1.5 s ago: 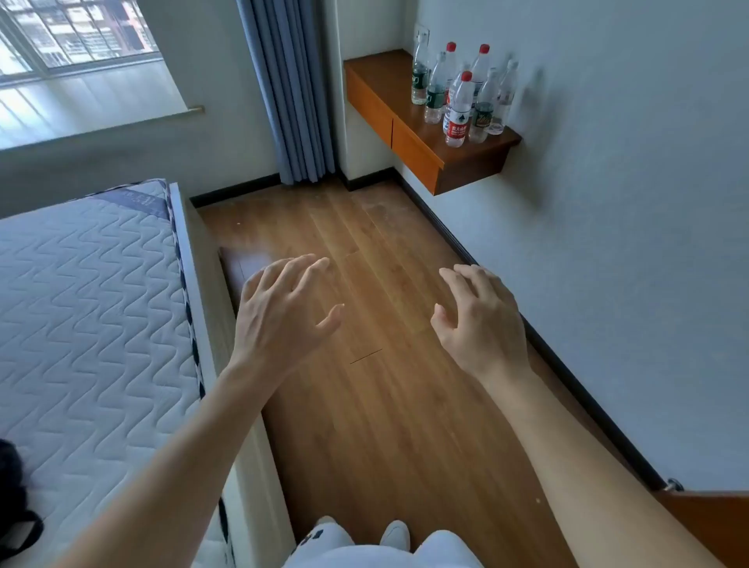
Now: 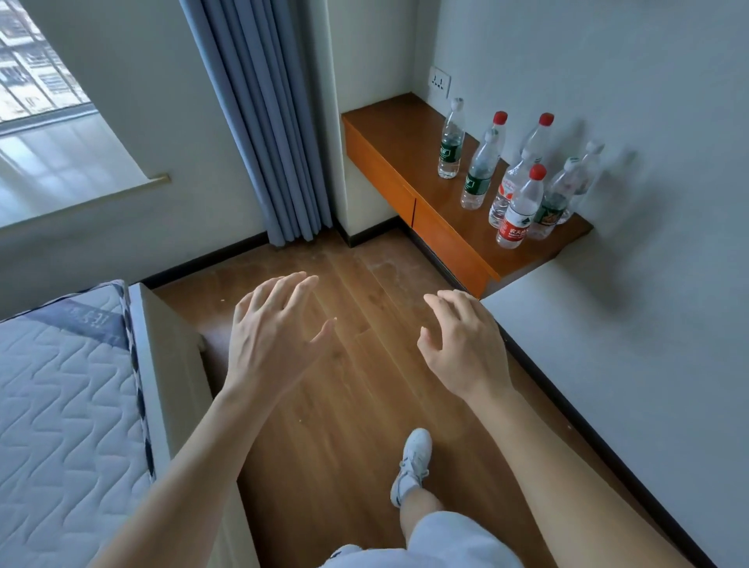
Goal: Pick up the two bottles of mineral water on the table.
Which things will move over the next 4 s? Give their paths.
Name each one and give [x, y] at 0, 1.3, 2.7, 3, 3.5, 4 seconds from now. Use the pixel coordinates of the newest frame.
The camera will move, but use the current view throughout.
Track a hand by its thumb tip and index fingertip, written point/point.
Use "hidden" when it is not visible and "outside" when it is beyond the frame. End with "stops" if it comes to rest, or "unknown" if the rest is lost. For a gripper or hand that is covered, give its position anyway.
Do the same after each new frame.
green-label water bottle: [452, 142] [452, 142] [455, 144] [455, 135] [458, 93] [426, 46]
green-label water bottle: [480, 172] [480, 172] [481, 173] [483, 167] [494, 115] [467, 72]
left hand: [330, 322]/[311, 282] [410, 114]/[403, 103] [458, 154]/[459, 143] [461, 146]/[461, 131] [468, 102]/[469, 87] [438, 46]/[439, 48]
right hand: [424, 332]/[430, 304] [442, 137]/[451, 123] [461, 167]/[492, 170] [463, 162]/[491, 163] [473, 108]/[501, 111] [446, 70]/[473, 63]

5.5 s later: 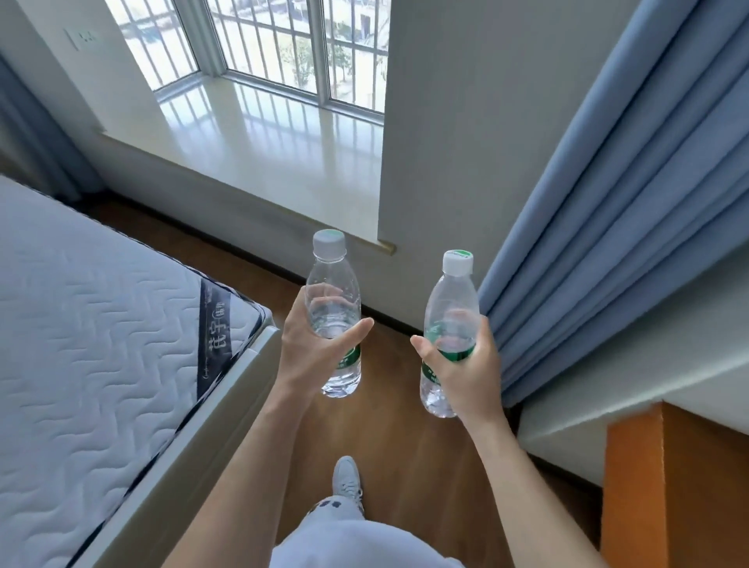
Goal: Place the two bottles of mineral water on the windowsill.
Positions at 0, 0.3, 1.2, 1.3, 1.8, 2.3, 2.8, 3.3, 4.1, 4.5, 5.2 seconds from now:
green-label water bottle: [335, 315] [295, 220] [280, 114] [271, 112] [212, 105] [92, 68] [42, 66] [18, 15] [58, 1] [108, 16] [175, 75]
green-label water bottle: [449, 334] [383, 224] [342, 68] [331, 67] [263, 65] [136, 39] [78, 28] outside outside outside [186, 62]
left hand: [374, 325]/[342, 300] [328, 227]/[302, 208] [303, 115]/[279, 104] [293, 112]/[268, 103] [233, 105]/[209, 96] [116, 69]/[89, 60] [67, 67]/[40, 60] [41, 19]/[14, 9] [76, 7]/outside [119, 25]/[113, 14] [180, 81]/[181, 76]
right hand: [414, 342]/[449, 323] [365, 253]/[394, 236] [326, 108]/[338, 101] [316, 108]/[326, 100] [256, 108]/[265, 99] [142, 84]/[154, 76] [91, 75]/[100, 63] [63, 25]/[76, 20] [102, 20]/[114, 15] [128, 30]/[144, 28] [193, 89]/[205, 83]

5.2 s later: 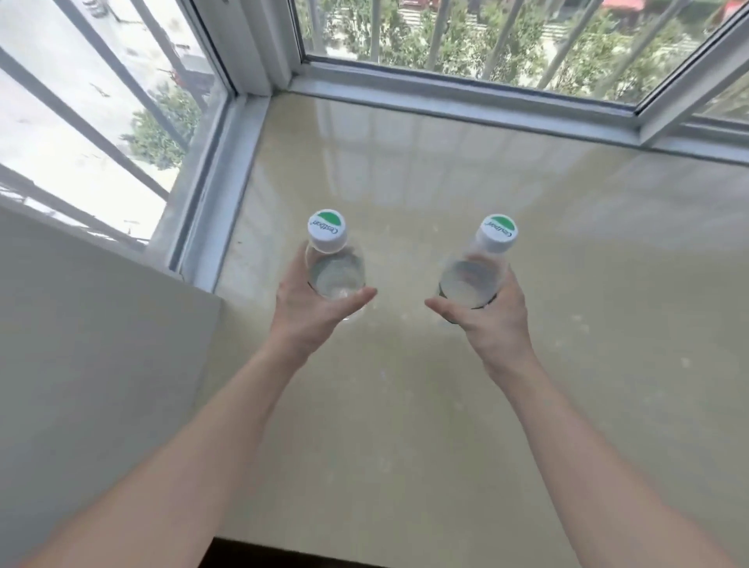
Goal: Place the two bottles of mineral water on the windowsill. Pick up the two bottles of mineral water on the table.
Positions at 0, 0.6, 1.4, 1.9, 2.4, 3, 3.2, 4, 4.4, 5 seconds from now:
green-label water bottle: [336, 269] [347, 273] [346, 258] [350, 269] [350, 269] [350, 269] [350, 269] hidden hidden hidden
green-label water bottle: [473, 275] [441, 273] [443, 269] [443, 275] [443, 275] [443, 275] [443, 275] [443, 275] hidden hidden
left hand: [375, 293]/[345, 250] [373, 298]/[347, 257] [367, 291]/[346, 256] [314, 319]/[294, 283] [332, 293]/[284, 200] unknown
right hand: [427, 304]/[462, 264] [404, 300]/[436, 272] [407, 304]/[434, 276] [463, 339]/[473, 297] [605, 325]/[615, 251] unknown

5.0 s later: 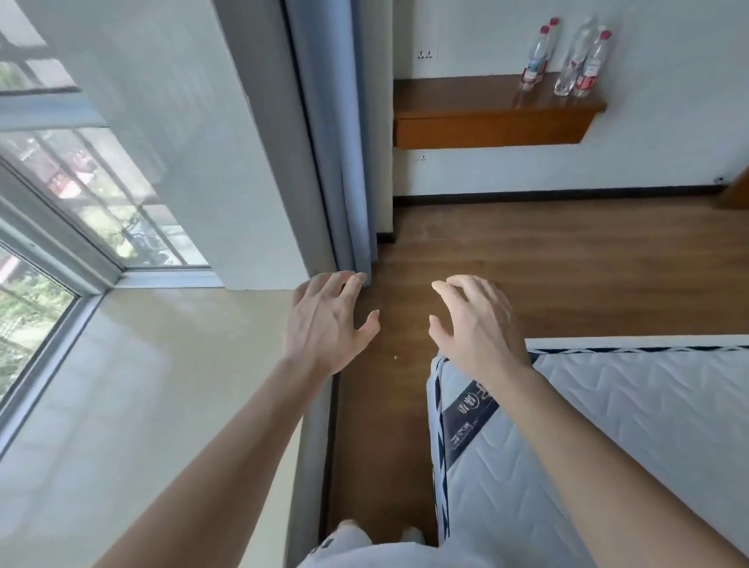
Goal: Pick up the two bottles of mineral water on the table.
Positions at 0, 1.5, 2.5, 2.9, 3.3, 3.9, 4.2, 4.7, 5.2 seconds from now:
white-capped water bottle with red and white label: [573, 63] [573, 63] [573, 63] [573, 63] [573, 63] [573, 63] [574, 63] [584, 46] [603, 3]
red-capped water bottle with red label: [592, 66] [592, 66] [592, 66] [592, 66] [592, 66] [592, 66] [593, 65] [608, 48] [630, 8]
left hand: [373, 313]/[359, 282] [459, 111]/[458, 98] [563, 66]/[561, 59] [579, 52]/[574, 48] [577, 58]/[569, 56] [581, 67]/[562, 58] [584, 68]/[572, 58] [599, 43]/[582, 47] [618, 1]/outside
right hand: [441, 320]/[445, 294] [480, 125]/[491, 115] [586, 77]/[597, 70] [605, 62]/[615, 56] [607, 63]/[615, 58] [584, 70]/[597, 64] [580, 73]/[592, 63] [592, 55]/[607, 49] [614, 12]/[628, 8]

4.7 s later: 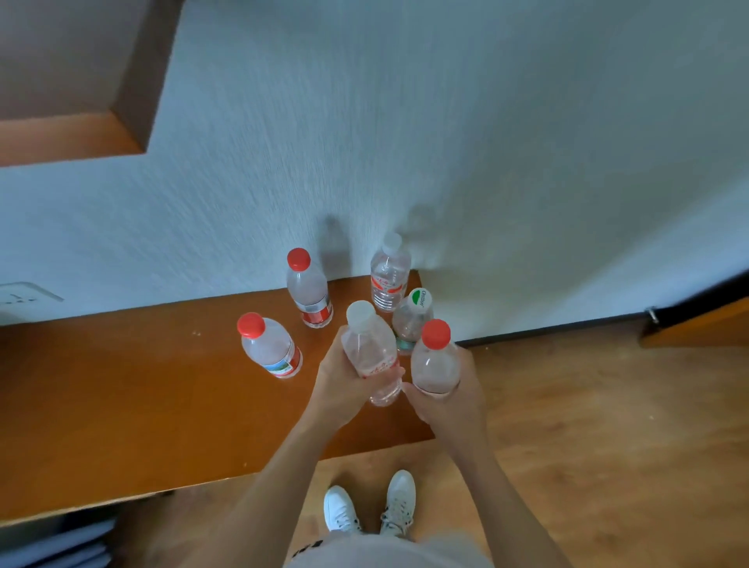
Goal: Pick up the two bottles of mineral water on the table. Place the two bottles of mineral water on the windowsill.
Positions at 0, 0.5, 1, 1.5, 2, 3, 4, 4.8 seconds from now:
white-capped water bottle with red and white label: [372, 353] [373, 341] [215, 386] outside outside hidden hidden hidden
red-capped water bottle with red label: [435, 362] [470, 336] [335, 335] [148, 481] outside hidden hidden hidden
left hand: [406, 367]/[376, 335] [415, 357]/[376, 303] [264, 383]/[210, 341] outside outside unknown
right hand: [396, 384]/[437, 347] [420, 351]/[470, 311] [287, 362]/[332, 301] [102, 558]/[114, 454] outside unknown

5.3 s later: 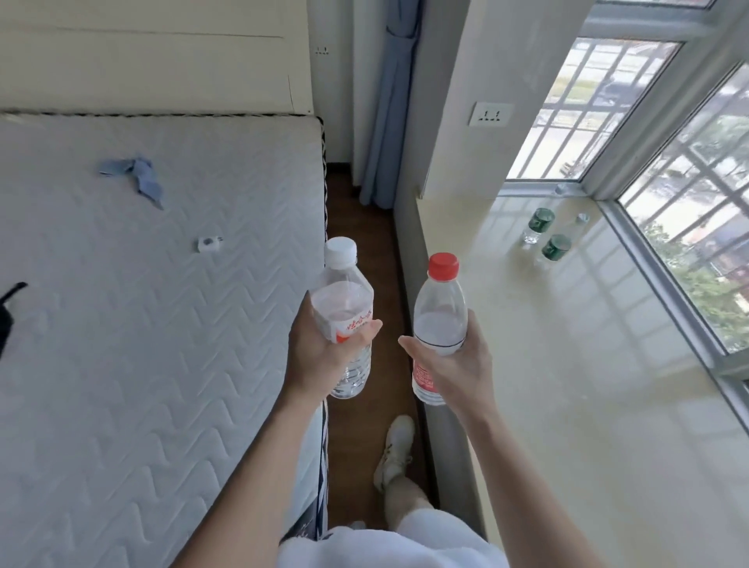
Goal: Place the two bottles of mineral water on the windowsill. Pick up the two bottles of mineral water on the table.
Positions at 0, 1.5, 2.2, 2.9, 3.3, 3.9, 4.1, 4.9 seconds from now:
white-capped water bottle with red and white label: [344, 317] [493, 115] [532, 178] [513, 226] [504, 231] [508, 233] stops
red-capped water bottle with red label: [439, 329] [544, 111] [567, 183] [539, 240] [529, 242] [530, 245] [528, 245] [548, 158]
left hand: [377, 324]/[346, 291] [517, 95]/[509, 90] [539, 166]/[551, 155] [521, 220]/[523, 210] [510, 224]/[516, 211] [507, 227]/[515, 216] [491, 223]/[506, 210] [568, 133]/[589, 124]
right hand: [402, 343]/[435, 319] [519, 113]/[540, 120] [541, 178]/[563, 185] [520, 232]/[540, 242] [515, 230]/[531, 249] [512, 237]/[532, 251] [508, 244]/[537, 252] [600, 148]/[620, 152]

